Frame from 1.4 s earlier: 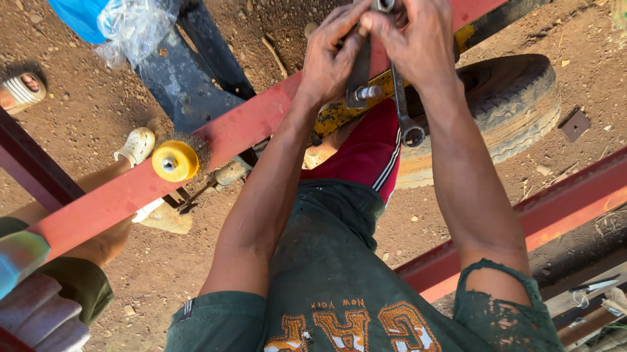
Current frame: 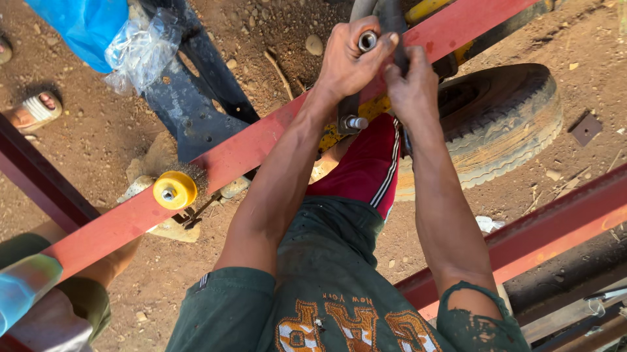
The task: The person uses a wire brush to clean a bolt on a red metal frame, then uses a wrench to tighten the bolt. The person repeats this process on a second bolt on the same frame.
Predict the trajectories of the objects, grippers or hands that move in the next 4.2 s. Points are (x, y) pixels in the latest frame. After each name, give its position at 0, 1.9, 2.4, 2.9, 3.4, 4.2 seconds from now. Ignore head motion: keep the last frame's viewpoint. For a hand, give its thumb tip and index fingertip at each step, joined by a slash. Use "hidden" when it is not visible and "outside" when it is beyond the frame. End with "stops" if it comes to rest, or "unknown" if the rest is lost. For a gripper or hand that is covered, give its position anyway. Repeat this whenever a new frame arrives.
offset double ring wrench: (398, 59) hidden (476, 6) (479, 89) (454, 110) (373, 170)
left hand: (393, 36)/(368, 52) (358, 45)/(365, 0) (361, 47)/outside (365, 43)/(386, 7) (365, 50)/(387, 44) (378, 43)/(388, 51)

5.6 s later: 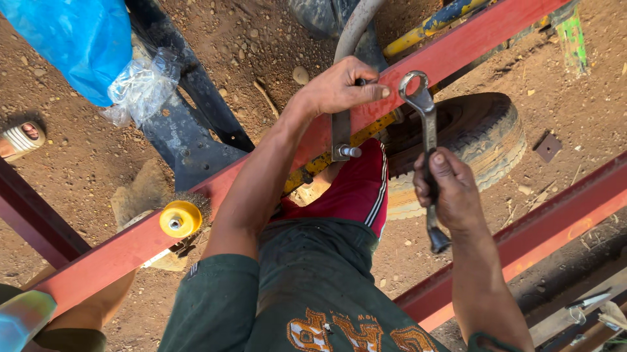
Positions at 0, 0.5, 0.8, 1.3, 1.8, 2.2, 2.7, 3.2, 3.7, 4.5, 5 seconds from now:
offset double ring wrench: (430, 162) (429, 175) (420, 196) (421, 203) (416, 201) (413, 204) (427, 191) (432, 165) (433, 165) (451, 31) (451, 28)
hollow metal hex nut fitting: hidden (367, 77) (358, 83) (362, 78) (353, 78) (353, 86) (354, 84) (356, 83) (357, 81) (351, 81) (350, 83)
left hand: (389, 94)/(354, 90) (387, 67)/(384, 50) (380, 87)/(401, 64) (382, 68)/(388, 46) (386, 84)/(363, 55) (363, 88)/(393, 77) (376, 66)/(387, 34) (382, 56)/(372, 32) (382, 88)/(385, 56) (352, 77)/(353, 44) (350, 77)/(345, 39)
right hand: (436, 154)/(419, 167) (438, 165)/(420, 176) (430, 180)/(413, 190) (432, 186)/(414, 194) (427, 187)/(411, 195) (425, 187)/(408, 195) (440, 178)/(419, 192) (445, 159)/(424, 172) (445, 151)/(420, 166) (400, 70)/(418, 35) (394, 63)/(419, 40)

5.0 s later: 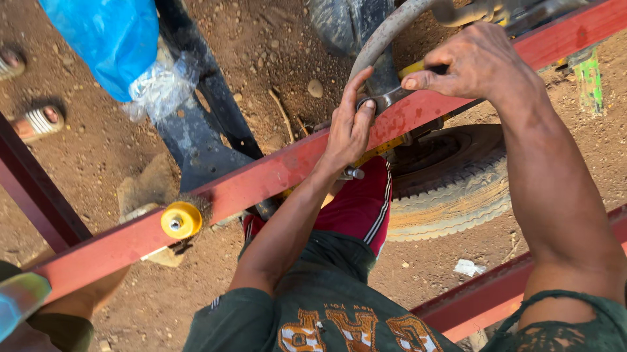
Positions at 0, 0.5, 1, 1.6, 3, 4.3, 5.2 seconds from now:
offset double ring wrench: (465, 65) (474, 100) (472, 126) (469, 136) (452, 166) (456, 175) (518, 134)
left hand: (367, 101)/(366, 66) (369, 99)/(376, 77) (370, 101)/(379, 96) (375, 90)/(377, 100) (364, 81)/(391, 109) (396, 78)/(387, 107) (450, 56)/(461, 51)
right hand: (409, 92)/(434, 72) (410, 105)/(435, 109) (410, 113)/(445, 141) (409, 130)/(441, 138) (420, 144)/(430, 160) (436, 144)/(434, 163) (507, 104)/(504, 130)

